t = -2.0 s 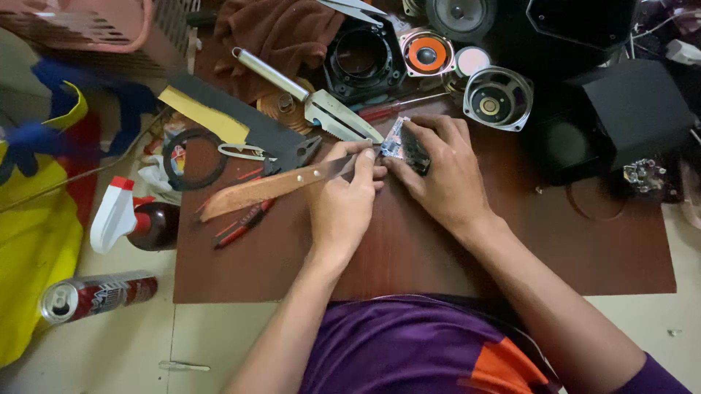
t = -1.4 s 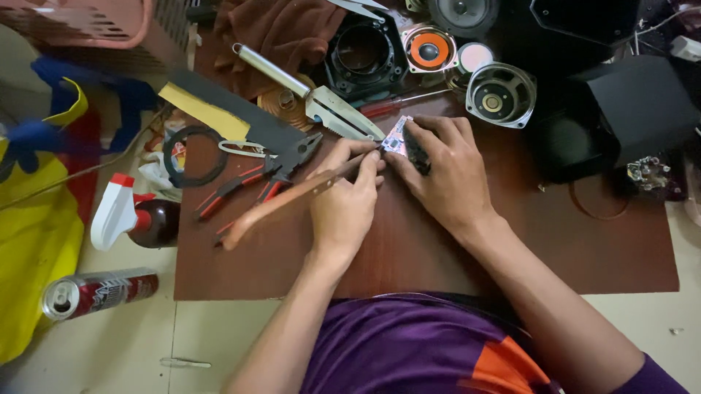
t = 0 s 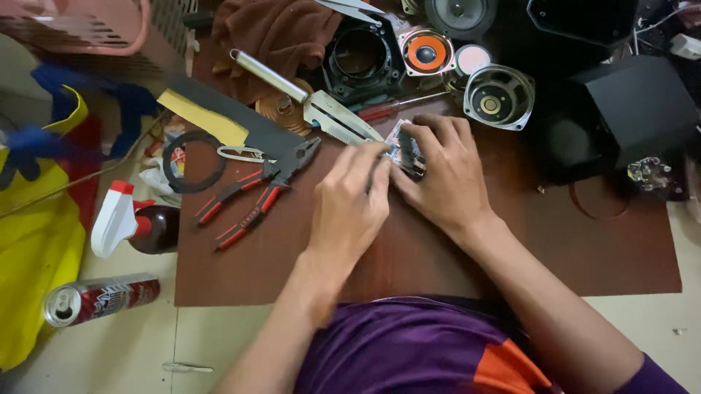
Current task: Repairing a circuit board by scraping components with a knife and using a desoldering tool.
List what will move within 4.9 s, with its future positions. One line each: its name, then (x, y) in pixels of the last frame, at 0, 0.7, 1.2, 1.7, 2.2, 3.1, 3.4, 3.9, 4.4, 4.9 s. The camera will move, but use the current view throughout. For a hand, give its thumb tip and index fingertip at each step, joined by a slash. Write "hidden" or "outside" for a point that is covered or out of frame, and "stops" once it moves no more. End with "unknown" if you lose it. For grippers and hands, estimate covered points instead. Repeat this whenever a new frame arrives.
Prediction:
wooden-handled knife: (367, 192) (365, 208) (370, 147) (392, 140) (390, 139) (383, 155) (383, 149) (390, 138) (365, 205) (351, 215)
small blue circuit board: (404, 148) (412, 155) (414, 155) (416, 156) (415, 155) (425, 158) (417, 159) (421, 160) (415, 162) (412, 162)
left hand: (387, 161)/(388, 146) (368, 219)/(363, 208) (372, 152)/(368, 151) (378, 160)/(378, 154) (378, 160)/(377, 154) (382, 158)/(381, 162) (384, 157)/(384, 164) (380, 148)/(374, 155) (382, 162)/(383, 147) (355, 193)/(374, 160)
right hand: (390, 164)/(404, 127) (396, 175)/(423, 133) (398, 170)/(422, 136) (400, 168)/(421, 134) (400, 169)/(422, 133) (401, 172)/(440, 119) (393, 179)/(431, 121) (395, 179)/(433, 129) (394, 185)/(432, 141) (387, 182)/(430, 140)

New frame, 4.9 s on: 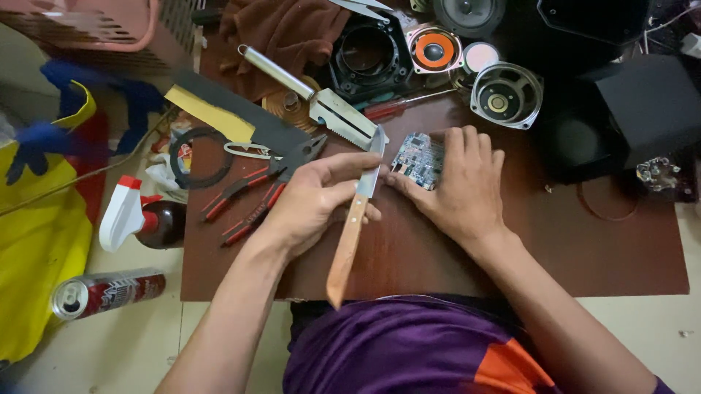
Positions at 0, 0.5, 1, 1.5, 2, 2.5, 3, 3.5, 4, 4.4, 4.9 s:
wooden-handled knife: (357, 212) (394, 210) (402, 204) (409, 210) stops
steel peeler with tubular handle: (313, 96) (313, 96) (313, 96) (315, 92) (263, 80) (324, 143) (334, 153) (339, 159) (346, 162) (332, 151) (343, 147)
left hand: (361, 191)/(381, 157) (381, 186)/(393, 160) (373, 137)/(370, 129) (352, 116)/(304, 112) (324, 93)/(276, 81) (368, 128)/(370, 114) (384, 142)/(380, 128) (378, 145)/(386, 134) (390, 153)/(382, 145) (383, 147)/(378, 142) (385, 139)/(381, 136)
right hand: (393, 180)/(437, 138) (397, 175)/(437, 129) (399, 173)/(437, 126) (401, 174)/(432, 128) (398, 178)/(432, 134) (394, 184)/(421, 137) (392, 185)/(421, 143) stops

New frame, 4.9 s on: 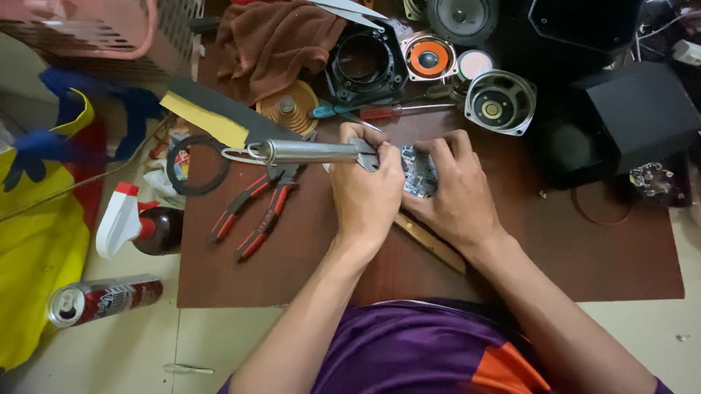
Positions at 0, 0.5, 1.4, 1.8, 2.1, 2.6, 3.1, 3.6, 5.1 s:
steel peeler with tubular handle: (338, 153) (345, 151) (337, 157) (336, 155) (339, 159) (343, 154) (330, 152) (309, 129) (319, 159)
left hand: (379, 145)/(375, 142) (383, 140)/(379, 138) (378, 145)/(375, 144) (377, 143)/(373, 143) (379, 145)/(375, 149) (381, 144)/(374, 144) (376, 136)/(370, 137) (384, 128)/(382, 122) (386, 160)/(388, 147)
right hand: (398, 187)/(418, 148) (400, 191)/(421, 149) (395, 192)/(422, 150) (397, 191)/(422, 151) (395, 193)/(420, 151) (395, 192)/(421, 149) (397, 189)/(421, 147) (406, 189)/(415, 137) (409, 184)/(406, 157)

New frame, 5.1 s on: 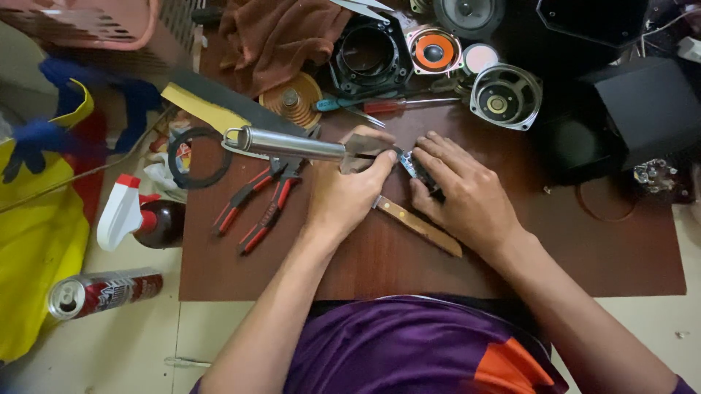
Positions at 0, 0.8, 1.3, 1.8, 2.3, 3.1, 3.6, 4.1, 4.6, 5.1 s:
steel peeler with tubular handle: (326, 151) (330, 156) (338, 161) (337, 161) (348, 179) (343, 171) (345, 173) (339, 169) (347, 173) (341, 171)
left hand: (393, 153)/(395, 140) (395, 154)/(400, 148) (397, 155)/(403, 147) (393, 157)/(399, 148) (397, 162)/(402, 160) (398, 160)/(404, 153) stops

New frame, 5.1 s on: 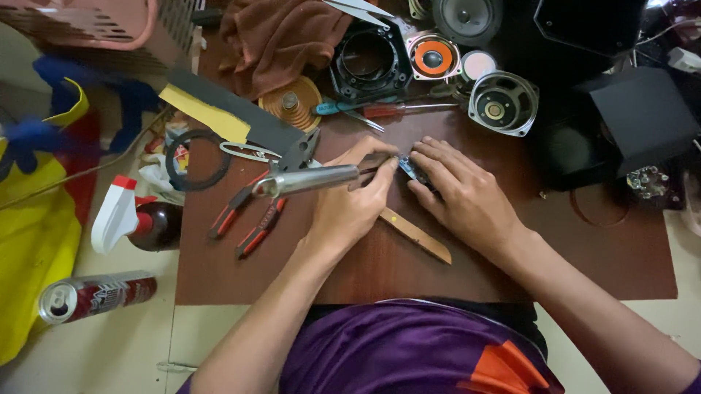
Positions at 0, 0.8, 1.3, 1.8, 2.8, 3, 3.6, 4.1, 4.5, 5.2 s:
steel peeler with tubular handle: (341, 175) (340, 174) (342, 176) (343, 177) (341, 171) (345, 176) (325, 169) (323, 169) (327, 164) (328, 157)
small blue circuit board: (411, 169) (412, 170) (412, 172) (411, 171) (410, 171) (411, 171) (414, 175) (432, 172) (434, 156) (431, 158)
left hand: (396, 159)/(401, 153) (395, 157)/(399, 153) (398, 166)/(399, 159) (397, 165)/(400, 159) (393, 159)/(397, 151) (395, 161)/(399, 154) (394, 158)/(385, 144) (390, 152)/(384, 137) (394, 154)/(385, 140) (392, 157)/(391, 146)
right hand: (412, 182)/(410, 154) (409, 182)/(411, 154) (412, 184)/(411, 155) (409, 184)/(409, 155) (408, 183)/(410, 156) (409, 182)/(408, 156) (406, 197)/(411, 153) (419, 195)/(462, 165) (419, 170)/(439, 148) (421, 149)/(436, 150)

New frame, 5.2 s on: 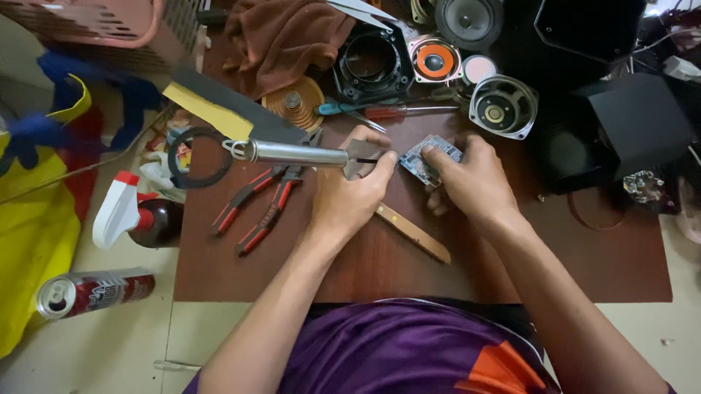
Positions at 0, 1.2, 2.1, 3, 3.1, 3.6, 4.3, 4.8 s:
steel peeler with tubular handle: (330, 156) (357, 187) (352, 171) (336, 160) (333, 157) (331, 158) (325, 131) (331, 149)
left hand: (392, 157)/(392, 146) (402, 162)/(406, 161) (397, 155)/(398, 153) (391, 154)/(393, 147) (392, 156)/(392, 148) (391, 158)/(390, 149) (392, 151)/(390, 144) (389, 150)/(386, 144)

